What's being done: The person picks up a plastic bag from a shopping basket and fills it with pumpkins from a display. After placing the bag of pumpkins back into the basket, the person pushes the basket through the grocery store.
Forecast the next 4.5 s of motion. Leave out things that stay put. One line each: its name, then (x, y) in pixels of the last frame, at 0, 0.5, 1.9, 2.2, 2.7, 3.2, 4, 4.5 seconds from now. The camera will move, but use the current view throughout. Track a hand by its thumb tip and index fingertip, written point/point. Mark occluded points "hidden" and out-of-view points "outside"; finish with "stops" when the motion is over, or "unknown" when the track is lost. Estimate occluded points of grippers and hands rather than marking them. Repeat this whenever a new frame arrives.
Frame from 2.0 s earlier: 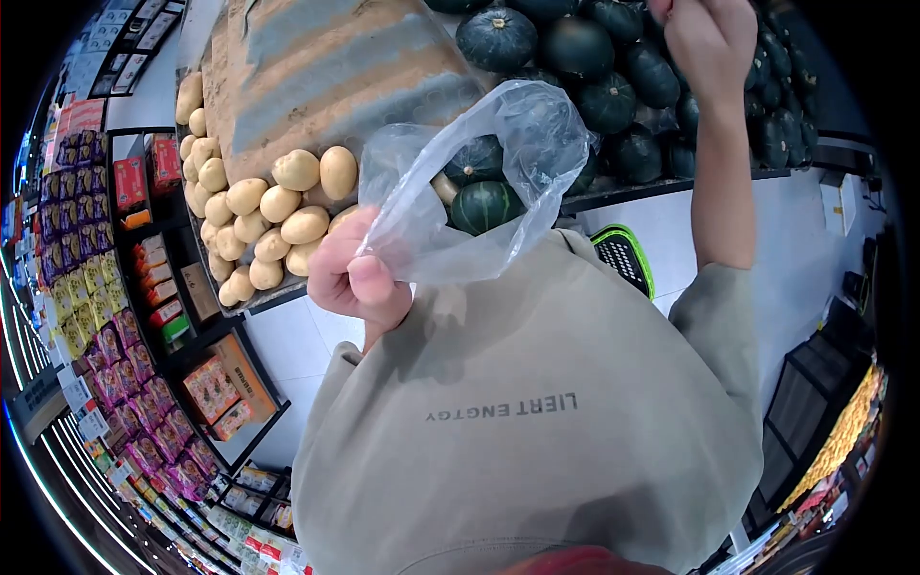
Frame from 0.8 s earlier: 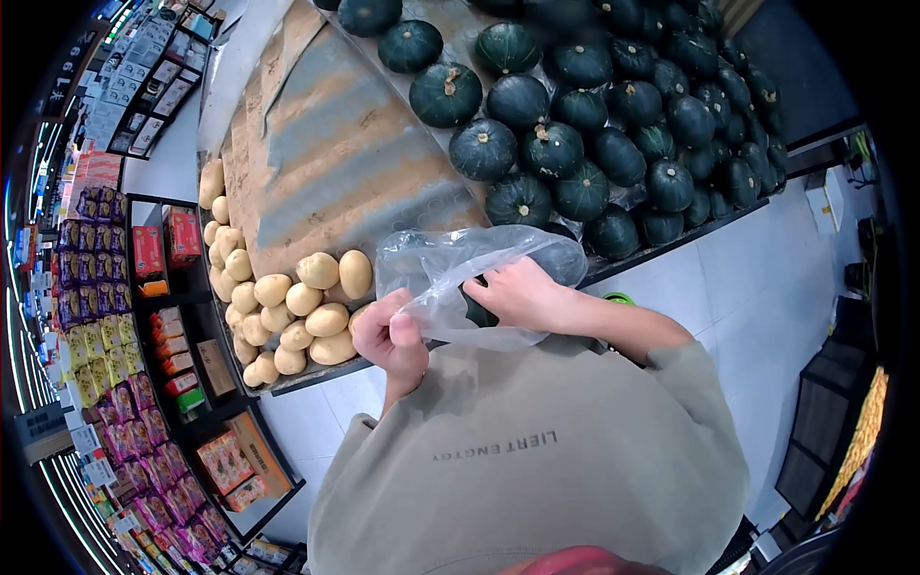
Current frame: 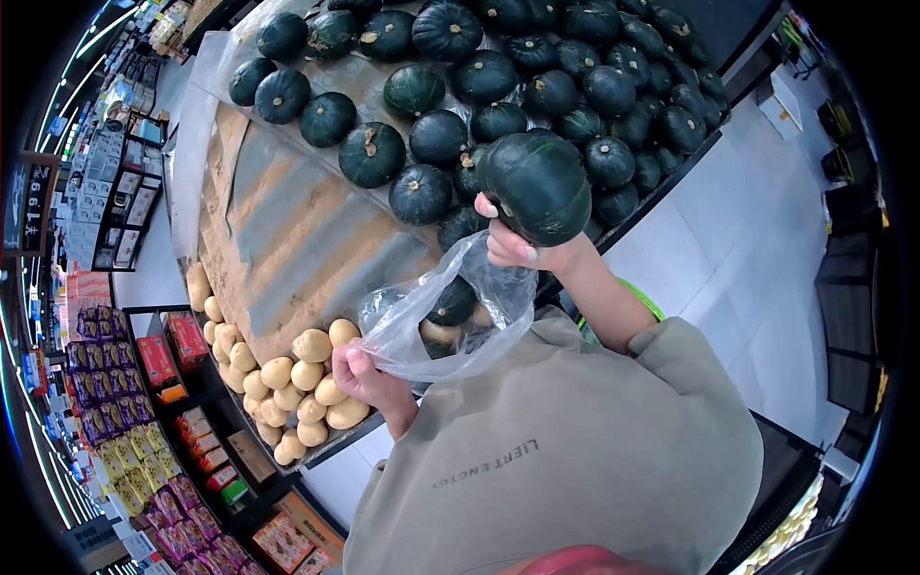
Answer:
clear plastic bag: (448, 312) (434, 312) (429, 314) (428, 326) (433, 330) (438, 328) (451, 307) (450, 303)
striped green pumpkin: (536, 184) (433, 108) (357, 74) stops
dark green pumpkin: (451, 300) (451, 300) hidden hidden hidden (515, 287) (552, 203) (578, 143)
left hand: (350, 351)/(370, 358) (354, 354)/(371, 368) (392, 333)/(403, 345) (390, 343)/(401, 355) (381, 359)/(397, 366) (371, 355)/(386, 370) (370, 344)/(382, 360) (367, 338)/(381, 353)
right hand: (557, 153)/(494, 210) (450, 88)/(435, 107) (450, 327)/(430, 314) (441, 326)/(423, 312) (442, 333)/(422, 319) (551, 337)/(488, 237) (601, 211)/(542, 150) (568, 161)/(580, 111)

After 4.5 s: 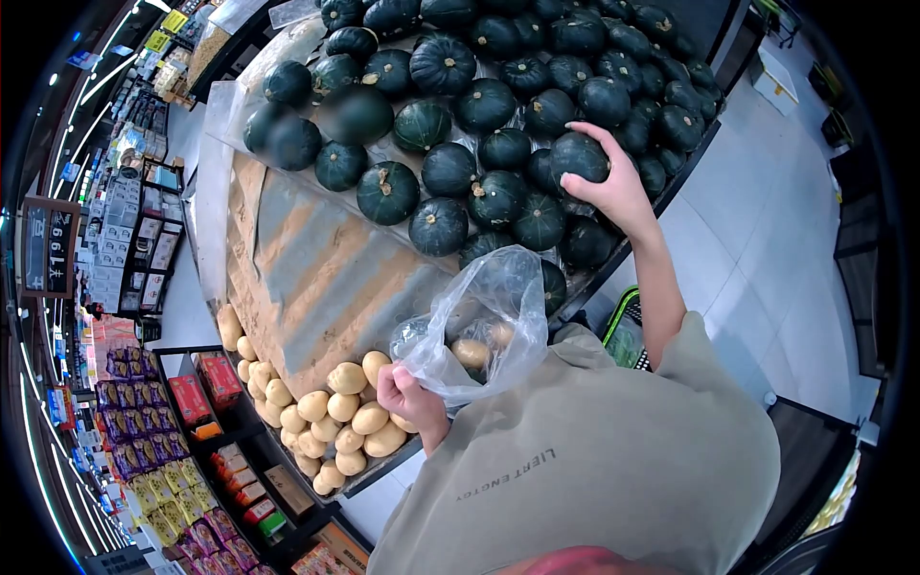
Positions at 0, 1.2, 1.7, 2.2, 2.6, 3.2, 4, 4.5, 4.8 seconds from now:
clear plastic bag: (474, 328) (471, 335) (450, 357) (447, 359) (457, 345) (455, 349) (452, 343) (468, 330) (467, 329)
dark green pumpkin: (578, 161) (502, 63) stops
dark green pumpkin: (413, 339) (413, 339) (413, 339) hidden hidden hidden (521, 264) (572, 200) (560, 115)
left hand: (399, 366)/(413, 380) (403, 372)/(415, 385) (414, 404)/(427, 409) (410, 424)/(417, 420) (408, 413)/(421, 402) (411, 406)/(422, 401) (399, 391)/(413, 393) (404, 382)/(417, 383) (405, 379)/(419, 382)
right hand: (570, 180)/(575, 129) (513, 84)/(512, 35) (513, 327)/(492, 322) (435, 357)/(435, 345) (421, 359)/(416, 350) (417, 373)/(418, 354) (556, 212)/(460, 247) (626, 184)/(546, 155) (551, 138)/(574, 81)

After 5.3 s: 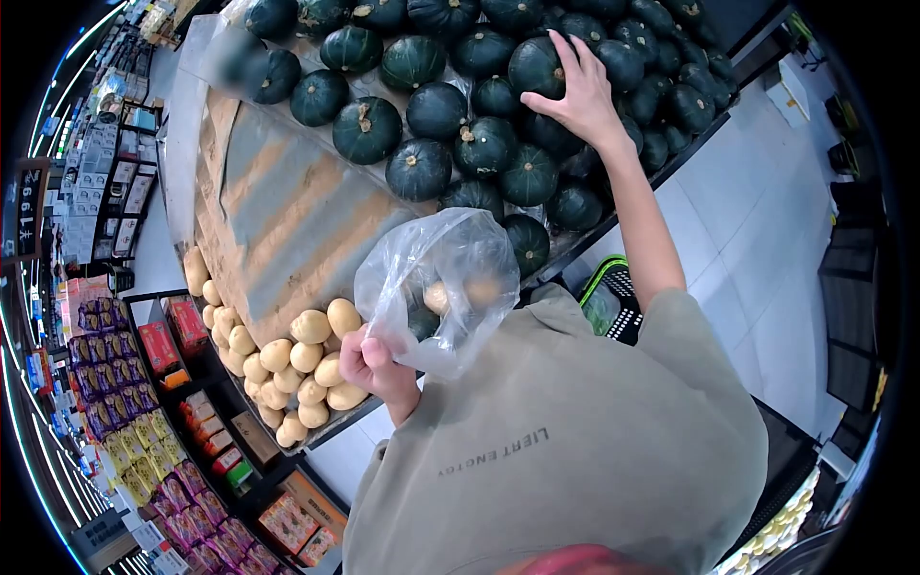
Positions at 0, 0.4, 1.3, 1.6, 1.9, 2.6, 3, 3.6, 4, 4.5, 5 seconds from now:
dark green pumpkin: (421, 319) (421, 319) hidden hidden (428, 294) (581, 126) (607, 145) outside outside hidden hidden
left hand: (365, 342)/(383, 345) (376, 338)/(392, 341) (367, 347)/(379, 343) (362, 341)/(375, 341) (340, 335)/(358, 343) (345, 327)/(366, 341) (349, 323)/(367, 343) (344, 328)/(361, 343) (341, 333)/(362, 344) (352, 326)/(371, 337) (366, 355)/(377, 360)
right hand: (531, 95)/(557, 36) (495, 279)/(477, 269) (408, 335)/(406, 332) (402, 330)/(402, 321) (446, 322)/(409, 271) (631, 129)/(574, 93) (595, 166)/(621, 116) (581, 10)/outside (553, 7)/outside (594, 77)/(564, 59) (436, 313)/(419, 309)

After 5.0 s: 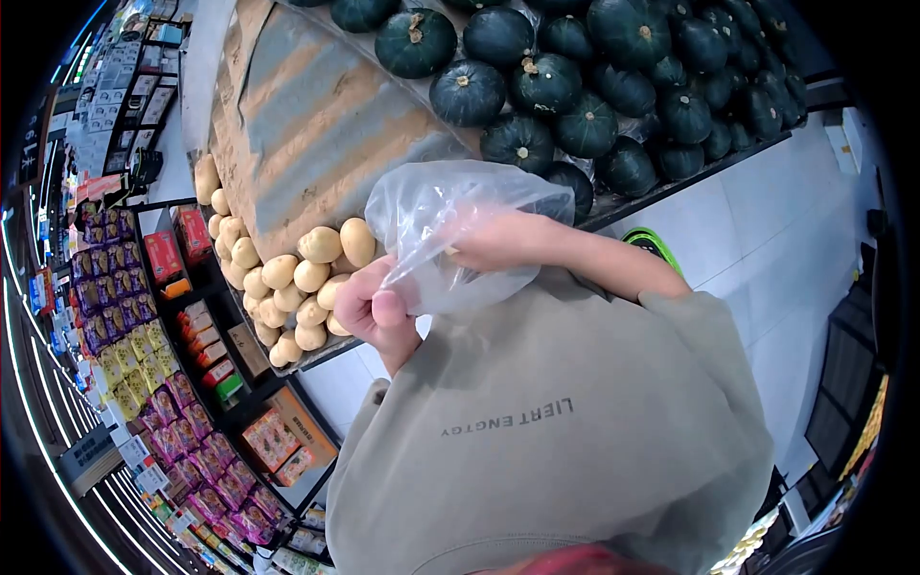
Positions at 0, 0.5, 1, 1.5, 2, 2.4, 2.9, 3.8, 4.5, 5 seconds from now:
clear plastic bag: (460, 233) (440, 253) (447, 218) (471, 225) (456, 262) (486, 284) (547, 352) (594, 318) (604, 288) (604, 288)
black and green shopping basket: (651, 252) (651, 252) (651, 252) (651, 252) (651, 252) (651, 252) (651, 252) (651, 252) (658, 327) (654, 326)
left hand: (380, 293)/(391, 298) (353, 324)/(370, 315) (298, 339)/(327, 318) (349, 329)/(372, 321) (349, 398)/(367, 384) (437, 422)/(430, 420) (474, 430)/(482, 419) (546, 403)/(546, 404) (522, 417)/(522, 417) (518, 418)/(517, 419)
right hand: (462, 252)/(444, 243) (458, 262)/(448, 253) (489, 229)/(458, 205) (579, 327)/(567, 292) (515, 401)/(521, 392) (493, 423)/(495, 420) (572, 433)/(578, 429) (626, 357)/(636, 349) (637, 345)/(645, 346) (645, 337)/(647, 342)

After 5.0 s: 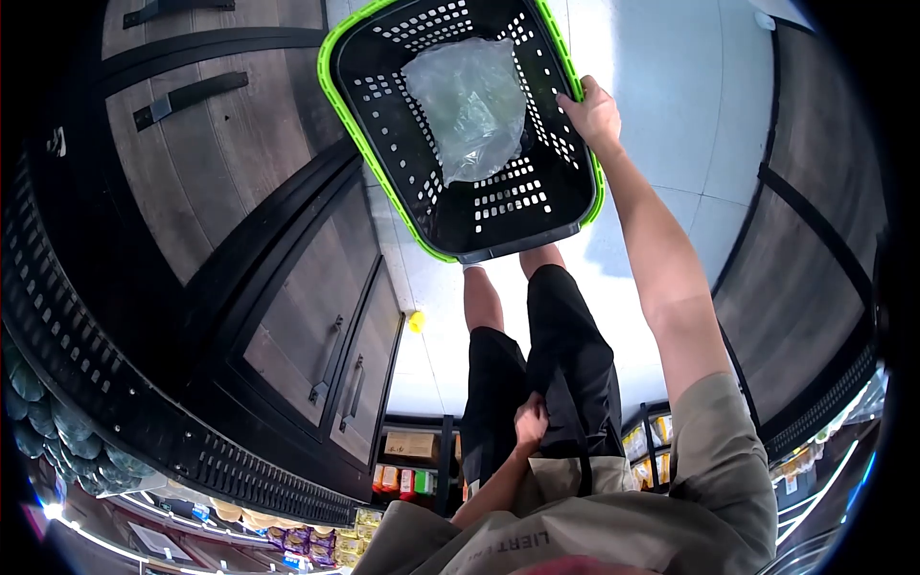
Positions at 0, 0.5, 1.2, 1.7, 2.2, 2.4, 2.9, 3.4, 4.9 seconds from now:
black and green shopping basket: (464, 126) (457, 133) (385, 216) (345, 256) (335, 243) (357, 214) (387, 120) (328, 177) (254, 151)
left hand: (540, 402)/(541, 401) (533, 404)/(535, 404) (521, 408)/(520, 406) (499, 410)/(499, 408) (493, 407)/(493, 404) (493, 405)/(493, 403) (487, 406)/(488, 403) (377, 425)/(387, 424) (369, 456)/(371, 431)
right hand: (563, 96)/(583, 93) (569, 82)/(583, 95) (498, 162)/(545, 132) (490, 387)/(536, 424) (493, 511)/(502, 532) (481, 517)/(489, 531) (481, 478)/(492, 479) (447, 475)/(461, 462) (421, 469)/(440, 445)

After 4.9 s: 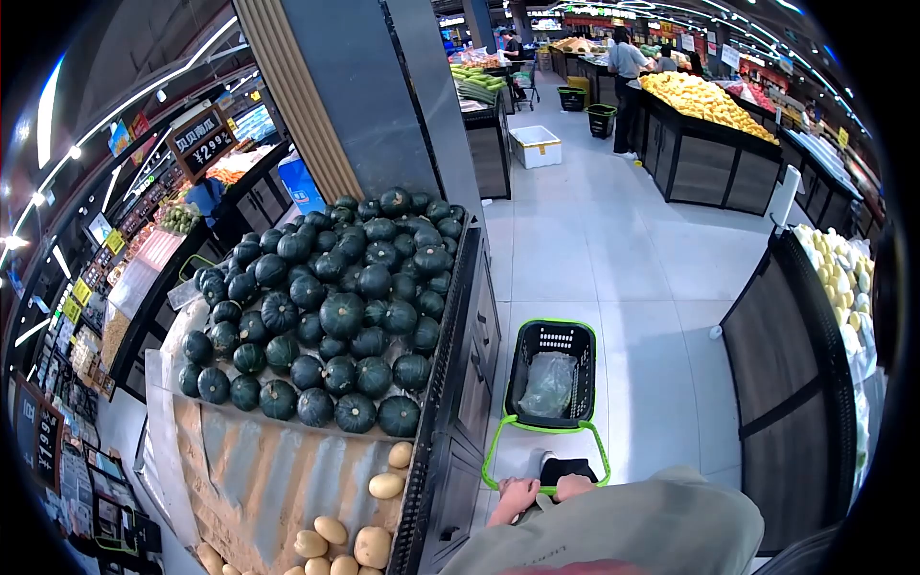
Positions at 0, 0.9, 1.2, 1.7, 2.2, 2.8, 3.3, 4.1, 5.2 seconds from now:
black and green shopping basket: (552, 375) (565, 281) (555, 257) (552, 225) (560, 200) (568, 196) (565, 191) (559, 166) (565, 140)
left hand: (536, 481)/(532, 486) (549, 378)/(544, 386) (546, 343)/(542, 356) (536, 292)/(535, 302) (550, 254)/(547, 264) (559, 238)/(553, 248) (560, 238)/(555, 248) (555, 203)/(552, 211) (588, 154)/(590, 156)
right hand: (556, 498)/(565, 492) (571, 391)/(570, 393) (566, 351)/(566, 355) (554, 296)/(558, 304) (567, 258)/(567, 265) (575, 251)/(576, 257) (575, 242)/(576, 249) (568, 203)/(572, 210) (603, 169)/(604, 173)

